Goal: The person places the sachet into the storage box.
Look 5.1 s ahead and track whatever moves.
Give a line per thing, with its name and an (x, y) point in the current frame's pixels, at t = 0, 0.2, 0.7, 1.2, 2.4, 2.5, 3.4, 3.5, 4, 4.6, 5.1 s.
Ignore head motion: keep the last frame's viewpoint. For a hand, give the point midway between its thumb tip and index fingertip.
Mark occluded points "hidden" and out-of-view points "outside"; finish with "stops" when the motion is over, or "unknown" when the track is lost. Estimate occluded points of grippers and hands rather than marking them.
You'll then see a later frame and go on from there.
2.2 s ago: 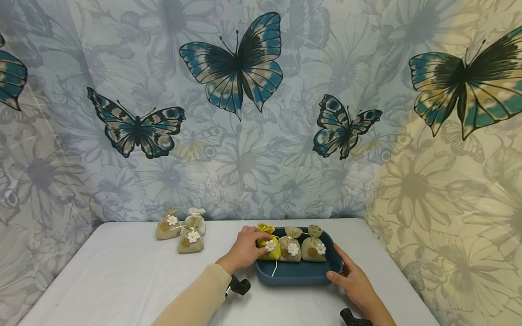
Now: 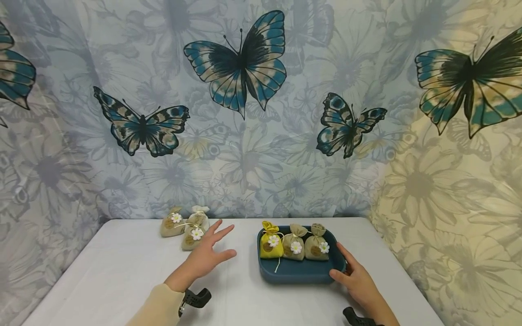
beige burlap sachet: (193, 235) (193, 235) (193, 235) (193, 235) (196, 238) (196, 239) (199, 249) (199, 251) (202, 260) (218, 252) (255, 244)
left hand: (241, 238) (222, 238) (194, 235) (193, 235) (203, 238) (203, 240) (204, 252) (204, 254) (209, 262) (224, 253) (260, 244)

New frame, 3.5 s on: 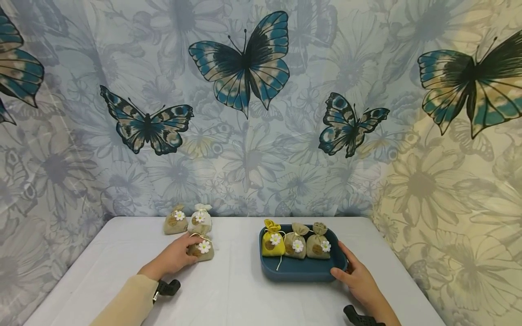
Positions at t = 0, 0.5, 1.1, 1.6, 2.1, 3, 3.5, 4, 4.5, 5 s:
beige burlap sachet: (201, 248) (205, 257) (221, 249) (258, 242) (291, 244) (323, 255) stops
left hand: (207, 251) (212, 259) (226, 251) (262, 241) (296, 246) (330, 260) (333, 262) (334, 263) (318, 250) (279, 235)

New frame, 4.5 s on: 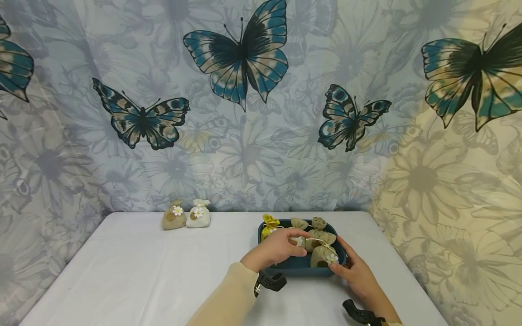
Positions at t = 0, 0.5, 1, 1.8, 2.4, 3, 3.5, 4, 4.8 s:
beige burlap sachet: (174, 216) (174, 216) (174, 216) (174, 216) (175, 217) (173, 220) (174, 225) (178, 230) (183, 242)
left hand: (317, 246) (278, 231) (204, 219) (175, 217) (180, 218) (181, 225) (181, 226) (186, 235) (189, 248)

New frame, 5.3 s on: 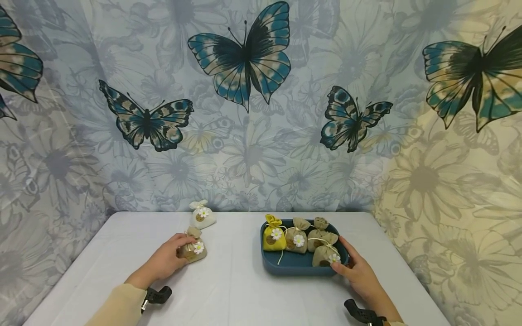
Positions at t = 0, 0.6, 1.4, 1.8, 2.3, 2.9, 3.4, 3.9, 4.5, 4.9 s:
beige burlap sachet: (193, 248) (203, 257) (233, 242) (256, 239) (281, 238) (298, 245) (302, 248) (305, 252) stops
left hand: (199, 252) (210, 257) (237, 244) (260, 240) (287, 239) (306, 247) (308, 250) (311, 259) (311, 259) (308, 257)

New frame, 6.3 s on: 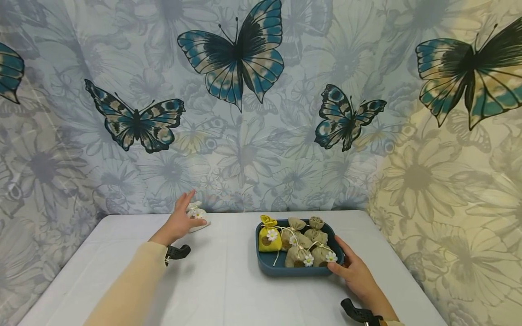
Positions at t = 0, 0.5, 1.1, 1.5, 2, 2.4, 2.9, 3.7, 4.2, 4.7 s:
white sachet: (198, 216) (198, 217) (203, 222) (211, 232) (217, 242) (221, 249) (222, 243) (238, 232) (261, 233) (272, 237)
left hand: (207, 205) (204, 218) (210, 228) (218, 235) (224, 247) (228, 250) (231, 244) (245, 236) (264, 235) (276, 240)

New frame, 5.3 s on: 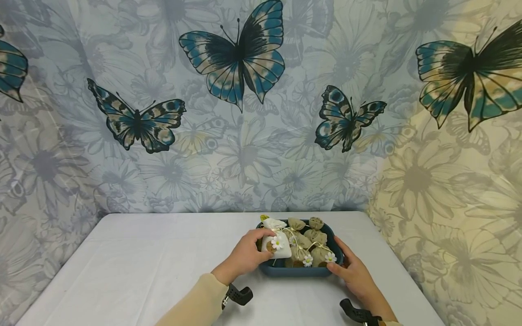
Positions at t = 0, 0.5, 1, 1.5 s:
left hand: (282, 246) (282, 249) (276, 246) (262, 242)

